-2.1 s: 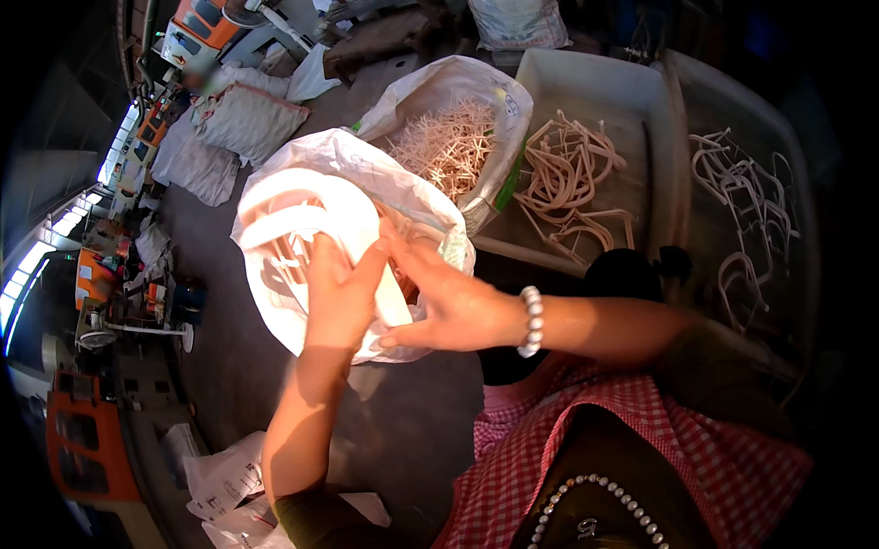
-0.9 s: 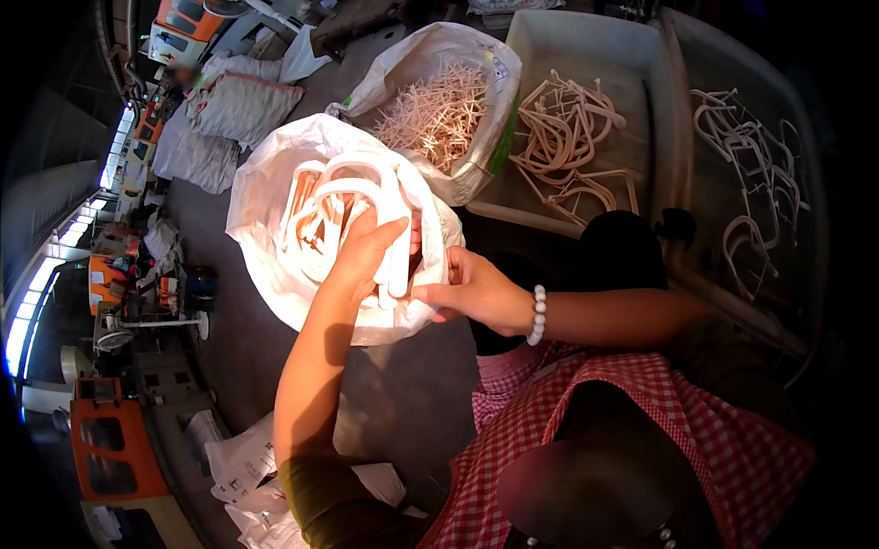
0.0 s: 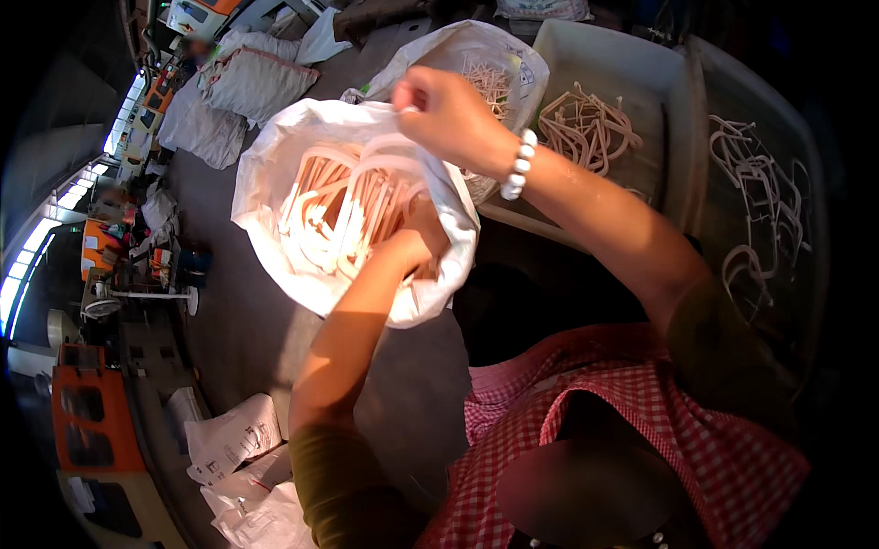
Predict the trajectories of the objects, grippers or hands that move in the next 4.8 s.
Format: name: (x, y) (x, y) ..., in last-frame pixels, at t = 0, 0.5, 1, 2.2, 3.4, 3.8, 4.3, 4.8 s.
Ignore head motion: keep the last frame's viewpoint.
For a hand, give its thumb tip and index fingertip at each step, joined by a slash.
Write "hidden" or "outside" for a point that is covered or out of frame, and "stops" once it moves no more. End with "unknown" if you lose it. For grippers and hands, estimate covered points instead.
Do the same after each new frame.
white woven sack with green lettering: (357, 213) (362, 211) (359, 193) (347, 240) stops
bundle of pale pink plastic handles: hidden hidden hidden hidden (556, 145) (560, 136) (573, 143) (586, 130)
left hand: (455, 233)/(451, 221) (436, 213)/(425, 207) (385, 159)/(369, 138) (587, 208)/(583, 199) (541, 135)/(537, 147) (553, 130)/(551, 140) (550, 121)/(557, 126) (578, 121)/(581, 117)
right hand: (404, 124)/(410, 119) (448, 146)/(461, 128) (363, 99)/(380, 114) (562, 207)/(566, 202) (679, 134)/(681, 130) (650, 123)/(639, 119) (632, 133)/(614, 132) (592, 163)/(588, 146)

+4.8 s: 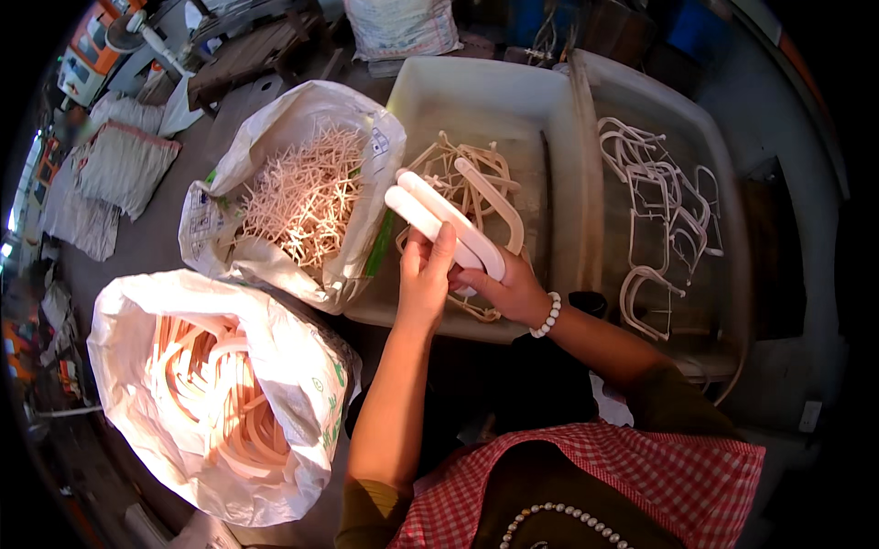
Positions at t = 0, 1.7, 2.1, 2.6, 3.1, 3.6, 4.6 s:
bundle of pale pink plastic handles: (453, 231) (385, 257) (411, 268) (413, 267) (447, 257) (421, 270) (445, 281)
left hand: (441, 226)/(445, 210) (375, 228)/(381, 228) (415, 238)/(420, 245) (434, 248)/(430, 249) (464, 258)/(455, 258) (423, 237)/(421, 245) (468, 279)/(461, 261)
right hand: (465, 274)/(458, 247) (515, 317)/(515, 312) (497, 251)/(497, 266) (516, 225)/(519, 232) (489, 225)/(483, 229) (480, 230)/(480, 223) (479, 297)/(480, 293)

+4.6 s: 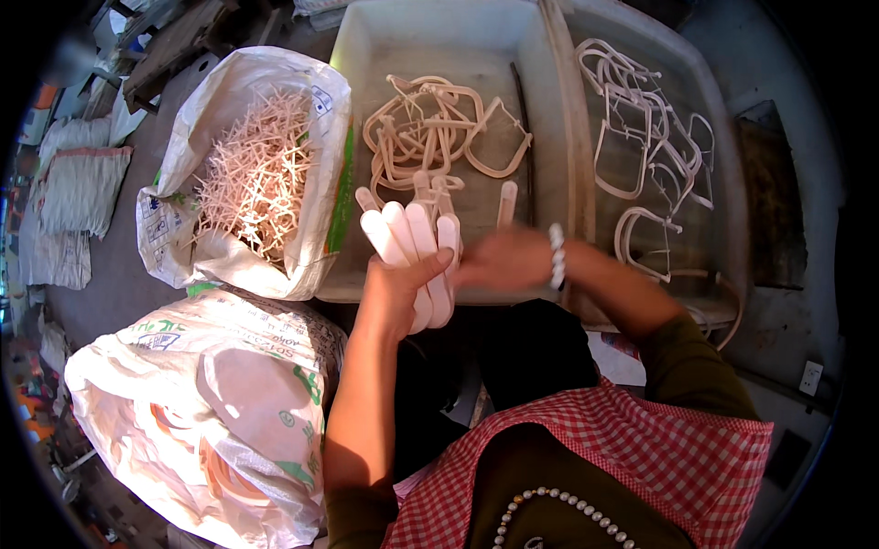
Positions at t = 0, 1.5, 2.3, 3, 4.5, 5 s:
bundle of pale pink plastic handles: (415, 258) (399, 259) (393, 245) (399, 247) (427, 271) (431, 271)
black cloth: (574, 266) (574, 266) (574, 266) hidden (571, 256) (440, 219)
left hand: (442, 254)/(431, 230) (405, 234)/(398, 219) (397, 219)/(387, 198) (428, 232)/(408, 198) (420, 240)/(421, 217) (437, 239)/(432, 222)
right hand: (457, 270)/(458, 262) (466, 148)/(476, 145) (481, 141)/(483, 150) (407, 111)/(381, 143) (576, 254)/(582, 244) (440, 217)/(445, 201)

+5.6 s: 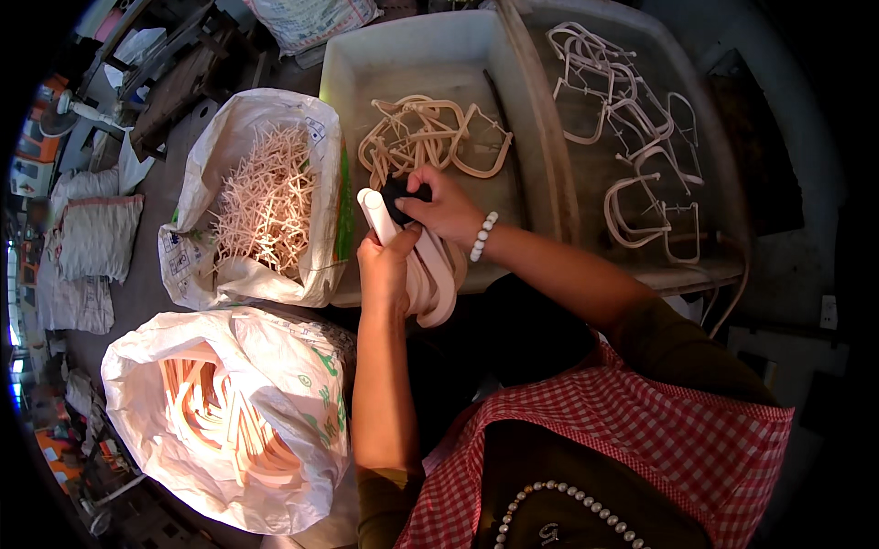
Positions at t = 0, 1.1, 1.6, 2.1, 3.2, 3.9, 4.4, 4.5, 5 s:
bundle of pale pink plastic handles: (419, 261) (422, 266) (424, 268) (424, 266) (409, 212) (395, 292) (395, 330) (380, 347) (222, 431)
black cloth: (404, 196) (419, 203) (421, 206) (437, 196) hidden hidden hidden hidden hidden
left hand: (414, 226)/(410, 214) (421, 230)/(418, 226) (425, 230)/(422, 229) (426, 232)/(421, 227) (470, 273)/(475, 252) (437, 291)/(441, 260) (441, 294)/(447, 259) (426, 291)/(429, 255) (386, 353)/(372, 347)
right hand: (401, 205)/(409, 191) (410, 210)/(417, 195) (410, 216)/(417, 199) (440, 198)/(437, 178) (537, 114)/(492, 128) (564, 153)/(455, 228) (640, 162)/(503, 289) (659, 174)/(511, 338) (767, 65)/outside

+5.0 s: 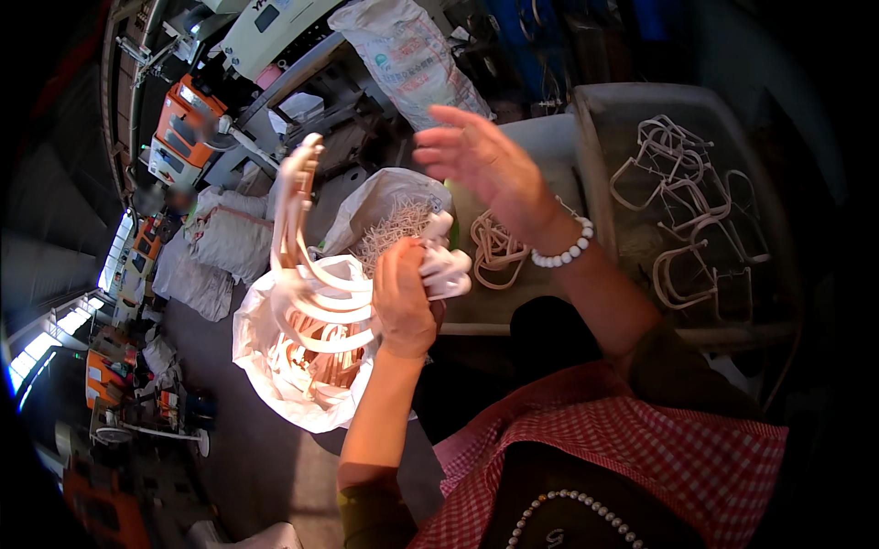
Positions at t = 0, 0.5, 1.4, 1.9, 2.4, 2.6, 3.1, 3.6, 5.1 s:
white woven sack with green lettering: (309, 346) (309, 346) (309, 346) (309, 346) (309, 346) (309, 346) (309, 346) (309, 335) (337, 348)
bundle of pale pink plastic handles: (350, 268) (431, 284) (381, 339) (409, 330) (467, 337) (443, 343) (231, 352) (282, 309) (294, 324)
left hand: (427, 269)/(418, 248) (426, 259)/(426, 238) (379, 331)/(393, 317) (306, 329)/(376, 290) (367, 431)/(439, 339) (346, 449)/(407, 394) (261, 374)/(261, 316) (325, 338)/(321, 327) (337, 353)/(338, 340)
right hand: (472, 135)/(427, 126) (444, 295)/(422, 279) (476, 317)/(466, 301) (483, 338)/(462, 343) (471, 343)/(439, 357) (445, 335)/(408, 354) (332, 257)/(320, 231) (301, 247)/(304, 245) (361, 365)/(372, 365)

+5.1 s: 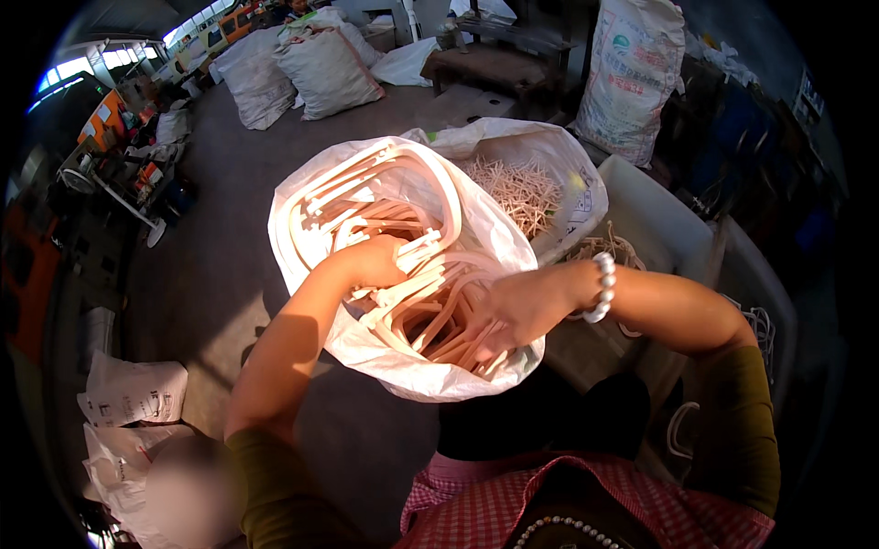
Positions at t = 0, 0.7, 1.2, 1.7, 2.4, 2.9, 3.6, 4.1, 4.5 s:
white woven sack with green lettering: (408, 272) (402, 257) (404, 257) (404, 257) (405, 254) (387, 271) stops
bundle of pale pink plastic handles: (374, 206) (364, 214) (355, 221) (352, 228) (369, 236) (387, 238) hidden hidden hidden
tangled bunch of pale pink plastic handles: hidden hidden hidden hidden hidden hidden (571, 285) (591, 310) (624, 300)
left hand: (406, 280)/(413, 263) (394, 289)/(396, 282) (393, 285)/(397, 239) (397, 279)/(392, 256) (268, 185)/(265, 189) (258, 235)/(240, 211) (592, 351)/(595, 341) (583, 327)/(578, 316) (599, 321)/(565, 293)
right hand: (474, 343)/(471, 344) (400, 117)/(404, 112) (370, 199)/(358, 183) (348, 198)/(343, 175) (309, 239)/(320, 220) (382, 156)/(373, 137) (564, 308)/(567, 303) (595, 321)/(594, 320) (626, 315)/(621, 313)

